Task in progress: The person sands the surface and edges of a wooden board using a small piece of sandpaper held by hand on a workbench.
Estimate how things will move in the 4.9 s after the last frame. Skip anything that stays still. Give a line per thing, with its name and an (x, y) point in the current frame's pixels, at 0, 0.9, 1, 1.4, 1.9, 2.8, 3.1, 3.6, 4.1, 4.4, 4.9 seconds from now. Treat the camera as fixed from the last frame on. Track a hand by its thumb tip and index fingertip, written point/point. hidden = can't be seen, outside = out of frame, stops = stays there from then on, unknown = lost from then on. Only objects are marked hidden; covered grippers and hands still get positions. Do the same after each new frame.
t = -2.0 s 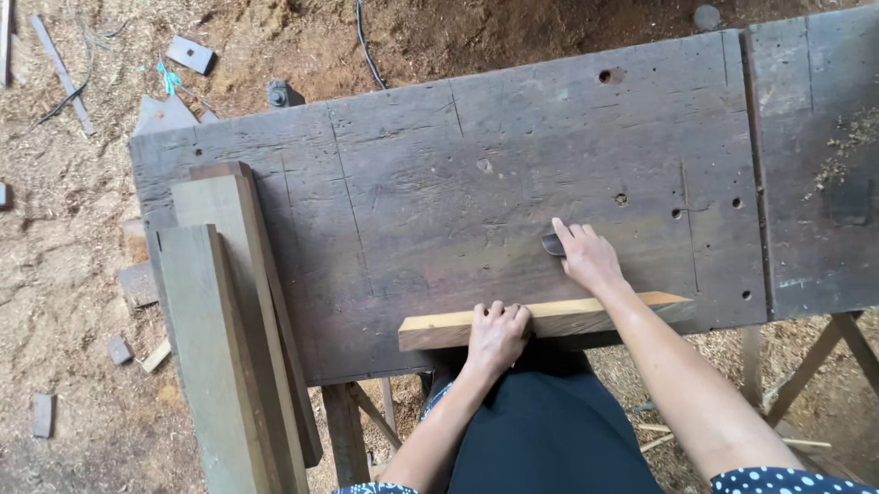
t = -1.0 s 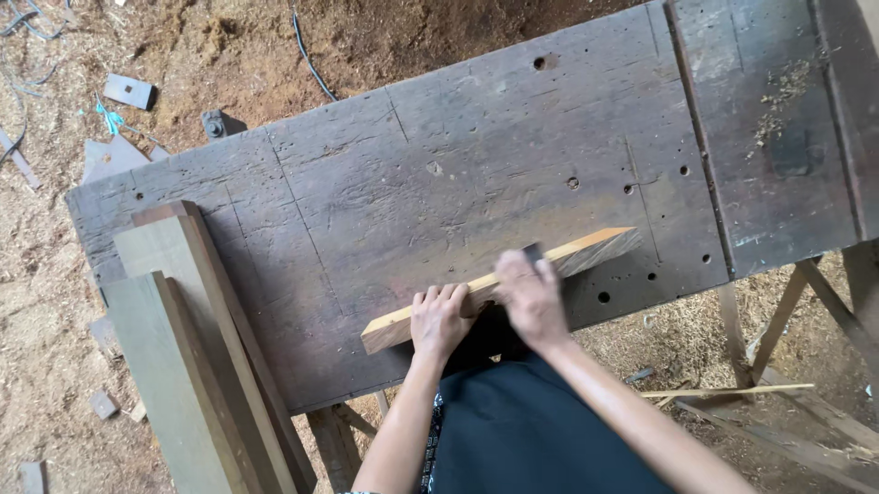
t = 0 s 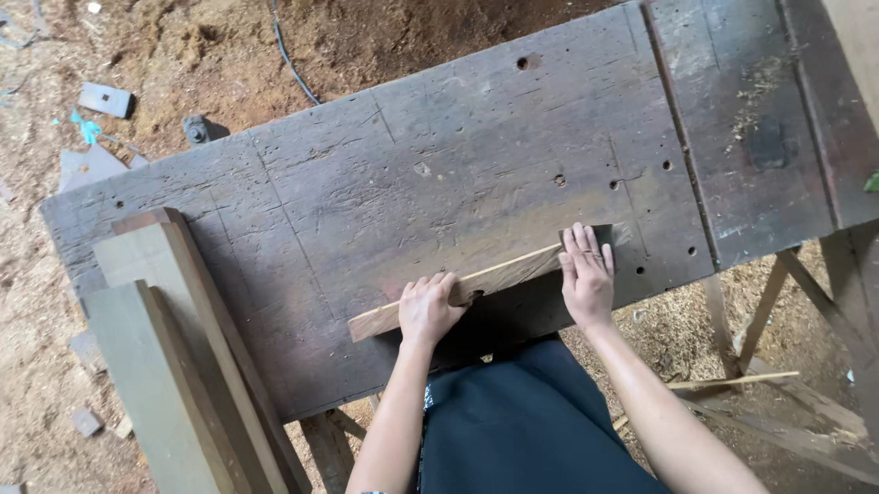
small dark sandpaper piece: (586, 242) (515, 269) (524, 259) (551, 254) (588, 252) (565, 272) (589, 270) (592, 257) (530, 255) (582, 240) (500, 279)
right hand: (551, 257)/(553, 231) (497, 285)/(492, 273) (509, 287)/(503, 264) (541, 281)/(531, 259) (547, 270)/(547, 243) (539, 286)/(544, 268) (555, 289)/(553, 256) (560, 256)/(567, 234) (507, 283)/(505, 269) (558, 255)/(559, 233) (499, 307)/(491, 287)

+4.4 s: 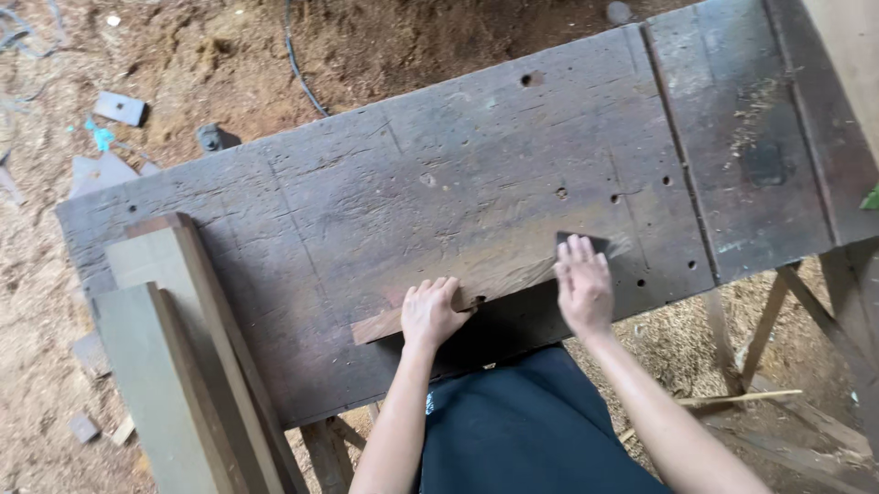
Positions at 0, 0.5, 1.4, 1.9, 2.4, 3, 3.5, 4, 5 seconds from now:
long wooden board with angled end: (490, 285) (492, 285) (498, 287) (509, 289) (547, 276) (546, 269) (550, 275) (550, 271) (540, 255)
small dark sandpaper piece: (581, 247) (499, 285) (541, 259) (544, 259) (490, 281) (465, 286) (434, 300) (461, 286) (478, 265)
left hand: (468, 309)/(453, 288) (467, 305)/(457, 287) (469, 309)/(456, 291) (404, 337)/(390, 305) (443, 328)/(431, 298) (437, 322)/(413, 294) (424, 320)/(409, 296) (437, 325)/(419, 296) (420, 302)/(409, 283)
right hand: (557, 262)/(559, 240) (499, 312)/(491, 292) (521, 279)/(518, 263) (526, 279)/(522, 265) (480, 312)/(474, 290) (459, 312)/(446, 287) (436, 329)/(415, 302) (449, 313)/(437, 291) (457, 285)/(453, 273)

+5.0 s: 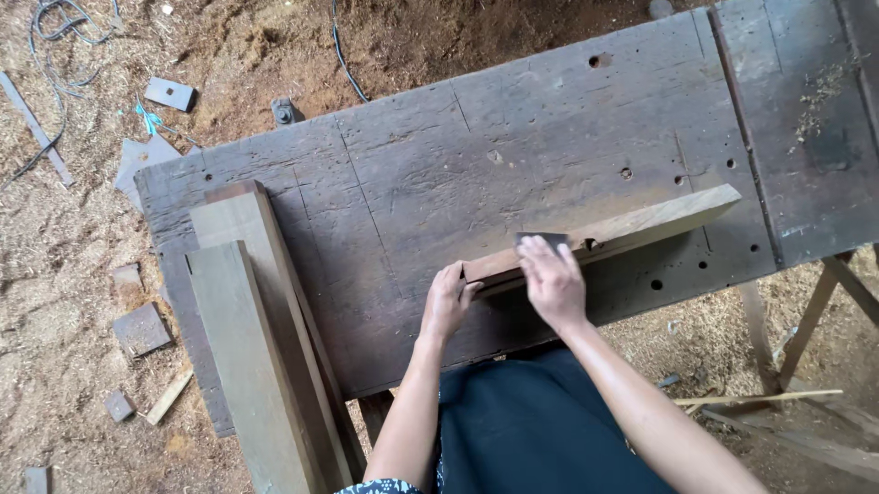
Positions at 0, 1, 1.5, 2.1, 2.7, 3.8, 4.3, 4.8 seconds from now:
small dark sandpaper piece: (543, 246) (525, 250) (538, 246) (544, 245) (527, 250) (514, 256) (529, 242) (507, 259)
right hand: (521, 265)/(515, 254) (516, 274)/(506, 254) (512, 271)/(505, 258) (526, 259)/(521, 248) (508, 270)/(505, 261) (501, 281)/(491, 273) (511, 268)/(502, 263) (503, 279)/(495, 270)

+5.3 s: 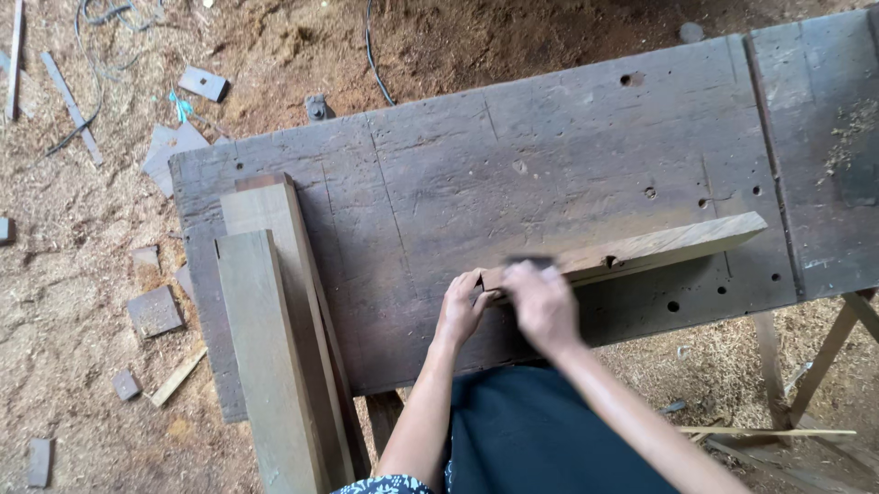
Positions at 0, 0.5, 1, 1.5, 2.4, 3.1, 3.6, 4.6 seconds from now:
small dark sandpaper piece: (529, 265) (523, 263) (522, 259) (549, 251) (529, 257) (541, 251) (520, 257) (517, 265)
right hand: (515, 291)/(504, 284) (517, 289)/(507, 283) (513, 289)/(501, 282) (534, 270)/(525, 264) (515, 279)/(507, 275) (524, 270)/(517, 268) (520, 277)/(510, 266) (495, 298)/(506, 275)

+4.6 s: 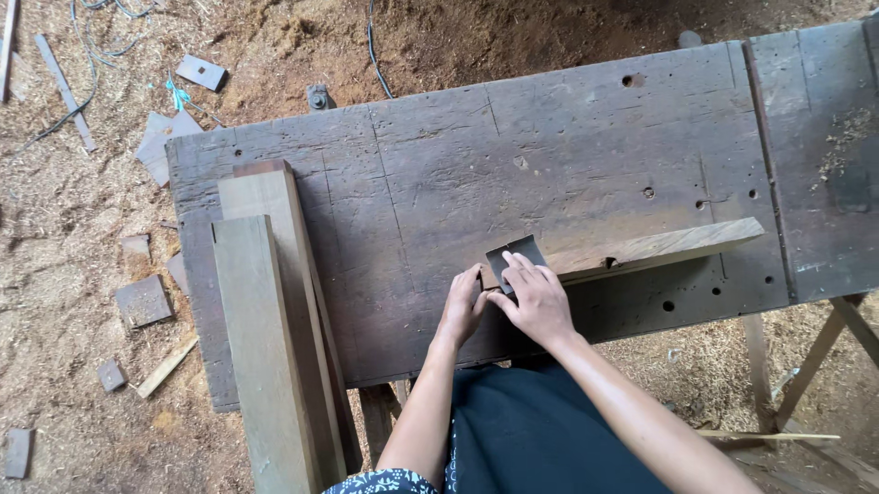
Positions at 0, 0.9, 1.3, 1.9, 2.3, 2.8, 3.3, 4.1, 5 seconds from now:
long wooden board with angled end: (621, 255) (624, 256) (624, 261) (623, 253) (612, 249) (615, 251) (611, 254) (606, 252) (604, 250)
small dark sandpaper piece: (516, 262) (525, 259) (510, 269) (504, 270) (514, 261) (571, 251) (536, 257) (556, 250) (558, 239)
left hand: (487, 294)/(479, 264) (490, 295)/(485, 268) (493, 297)/(486, 271) (486, 291)/(484, 265) (482, 289)/(481, 266) (494, 289)/(486, 266) (488, 291)/(481, 265) (506, 291)/(491, 268) (495, 286)/(487, 262)
right hand: (494, 294)/(506, 272) (509, 275)/(508, 255) (498, 292)/(493, 273) (489, 302)/(484, 279) (506, 289)/(500, 271) (551, 271)/(550, 253) (521, 285)/(518, 263) (544, 267)/(542, 264) (550, 256)/(546, 248)

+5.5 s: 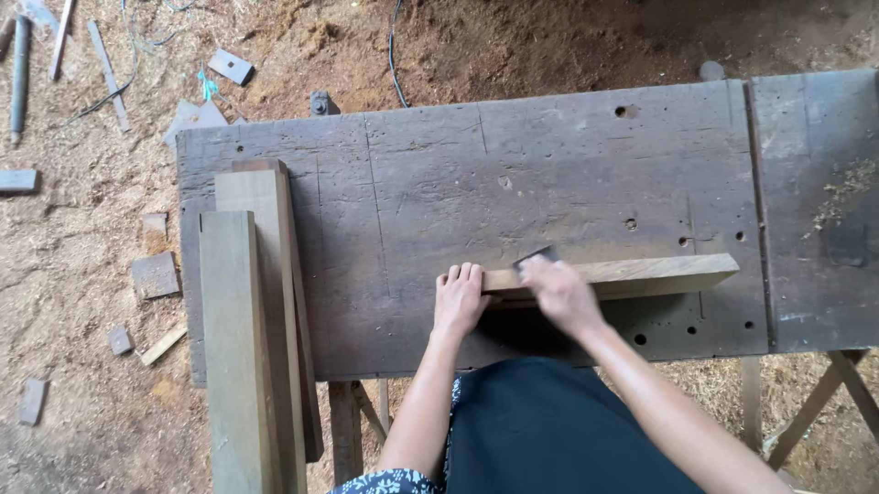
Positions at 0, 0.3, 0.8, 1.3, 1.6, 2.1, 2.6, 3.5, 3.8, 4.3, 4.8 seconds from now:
small dark sandpaper piece: (536, 262) (541, 254) (523, 273) (559, 257) (561, 257) (555, 256) (543, 280) (545, 279) (546, 274) (577, 266) (553, 273)
left hand: (490, 297)/(481, 274) (489, 294)/(479, 269) (487, 295)/(480, 274) (494, 297)/(481, 265) (505, 301)/(490, 274) (504, 300)/(493, 273) (502, 296)/(497, 271) (518, 302)/(496, 277) (518, 300)/(497, 276) (529, 308)/(506, 276) (506, 284)/(508, 266)
right hand: (527, 278)/(521, 273) (534, 276)/(525, 272) (513, 300)/(507, 285) (549, 279)/(545, 262) (549, 280)/(544, 265) (547, 282)/(541, 277) (537, 312)/(529, 297) (535, 308)/(527, 292) (536, 302)/(530, 292) (566, 285)/(557, 275) (543, 295)/(541, 278)

